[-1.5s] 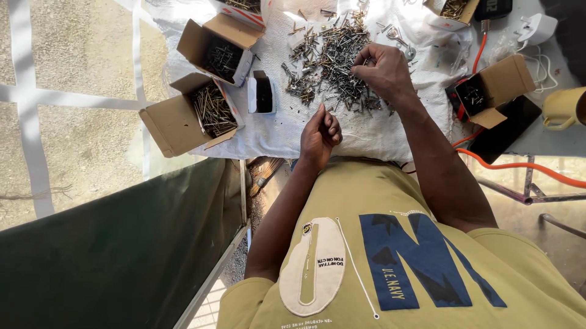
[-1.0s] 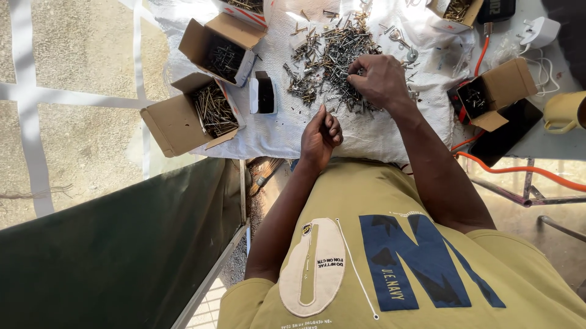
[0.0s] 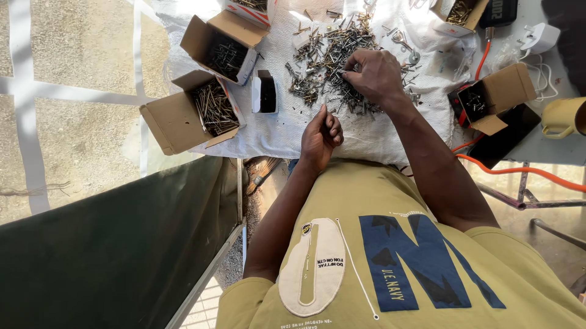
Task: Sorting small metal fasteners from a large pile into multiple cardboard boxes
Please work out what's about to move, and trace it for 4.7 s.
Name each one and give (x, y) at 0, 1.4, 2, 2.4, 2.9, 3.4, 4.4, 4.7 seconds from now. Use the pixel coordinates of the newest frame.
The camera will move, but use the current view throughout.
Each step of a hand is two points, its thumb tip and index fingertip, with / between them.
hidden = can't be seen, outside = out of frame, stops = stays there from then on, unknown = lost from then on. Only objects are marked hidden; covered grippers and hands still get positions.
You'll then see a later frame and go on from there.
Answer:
right hand: (344, 73)/(346, 71) (356, 76)/(358, 73) (375, 76)/(377, 74) (400, 72)/(394, 77) (350, 85)/(361, 85) (355, 89)/(357, 82) (376, 68)/(385, 86) (354, 97)/(351, 94)

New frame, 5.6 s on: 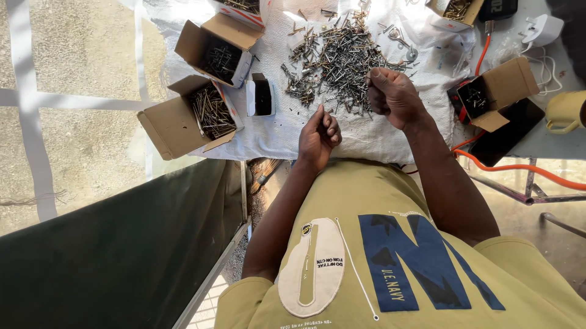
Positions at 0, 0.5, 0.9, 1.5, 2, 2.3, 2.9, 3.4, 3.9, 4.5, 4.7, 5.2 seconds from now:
handful of silver nails: hidden (341, 118) (342, 60) outside hidden hidden hidden hidden hidden hidden hidden hidden
left hand: (320, 105)/(327, 123) (328, 88)/(346, 100) (363, 122)/(371, 85) (315, 141)/(325, 138) (300, 143)/(303, 146) (303, 149)/(302, 150) (391, 118)/(399, 106) (370, 79)/(375, 65) (378, 112)/(380, 79) (358, 136)/(349, 110) (359, 125)/(357, 110) (380, 101)/(387, 91)
right hand: (371, 69)/(368, 84) (342, 95)/(344, 108) (350, 75)/(340, 83) outside outside (308, 75)/(310, 74) (392, 121)/(391, 119) (403, 118)/(404, 118) (404, 120)/(403, 119) (368, 125)/(373, 124) (368, 123)/(374, 123) (441, 124)/(431, 125)

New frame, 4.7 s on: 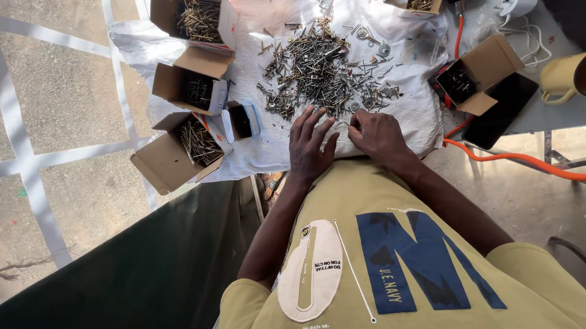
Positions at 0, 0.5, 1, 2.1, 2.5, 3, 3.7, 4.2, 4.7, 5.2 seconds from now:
left hand: (339, 132)/(333, 118) (357, 104)/(362, 94) (400, 115)/(413, 102) (329, 108)/(331, 107) (327, 109)/(328, 107) (329, 116)/(330, 106) (325, 119)/(310, 105) (323, 117)/(310, 105) stops
right hand: (351, 126)/(357, 125) (422, 118)/(413, 120) (409, 101)/(397, 119) (361, 73)/(361, 72) (395, 68)/(388, 73) (353, 86)/(354, 87) (361, 95)/(362, 86) (368, 86)/(371, 83) (380, 72)/(387, 86) (391, 79)/(387, 77)

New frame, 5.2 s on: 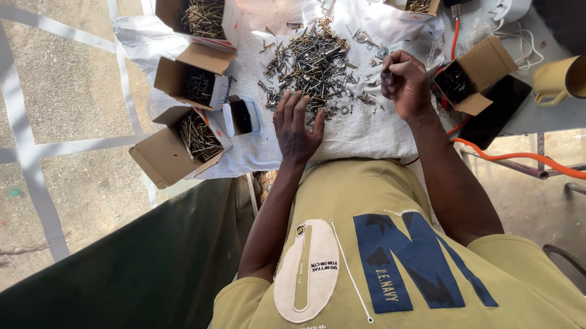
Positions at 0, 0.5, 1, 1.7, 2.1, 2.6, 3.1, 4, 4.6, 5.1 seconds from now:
right hand: (392, 71)/(388, 69) (354, 83)/(352, 81) (368, 77)/(367, 75) (358, 71)/(362, 70) (349, 82)/(349, 77) (350, 82)/(351, 75) (352, 77)/(357, 75) (352, 74)/(352, 74) (347, 38)/(351, 38) (344, 35)/(351, 30)

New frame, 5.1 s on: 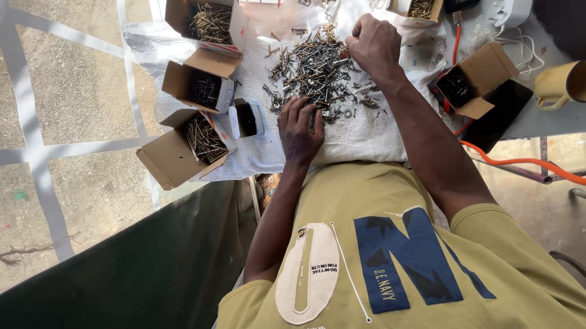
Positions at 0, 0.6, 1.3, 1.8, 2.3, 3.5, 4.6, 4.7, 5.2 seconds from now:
left hand: (318, 111)/(315, 107) (319, 111)/(315, 107) (318, 111)/(316, 108) (323, 101)/(321, 97) (336, 30)/(334, 31) (323, 65)/(318, 62) (299, 110)/(326, 93) (296, 104)/(317, 96) (288, 116)/(296, 133)
right hand: (348, 40)/(355, 35) (355, 32)/(356, 31) (353, 33)/(355, 32) (388, 40)/(378, 49) (403, 105)/(398, 119) (371, 70)/(373, 79) (307, 113)/(303, 116) (299, 124)/(295, 123) (386, 67)/(387, 59)

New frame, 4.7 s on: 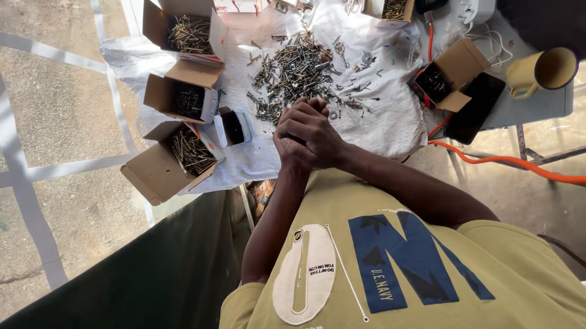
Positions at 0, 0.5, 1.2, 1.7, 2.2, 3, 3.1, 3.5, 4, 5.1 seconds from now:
left hand: (284, 109)/(304, 99) (277, 121)/(287, 138) (279, 123)/(288, 138) (278, 124)/(288, 139) (280, 125)/(290, 140) (279, 124)/(293, 131) (278, 124)/(292, 131) (281, 124)/(294, 131) stops
right hand: (290, 128)/(285, 128) (368, 67)/(369, 59) (366, 60)/(369, 58) (367, 60)/(369, 59) (368, 57)/(371, 56) (351, 54)/(352, 54) (357, 50)/(358, 49) (338, 40)/(337, 32) (335, 56)/(342, 55) (325, 111)/(324, 106)

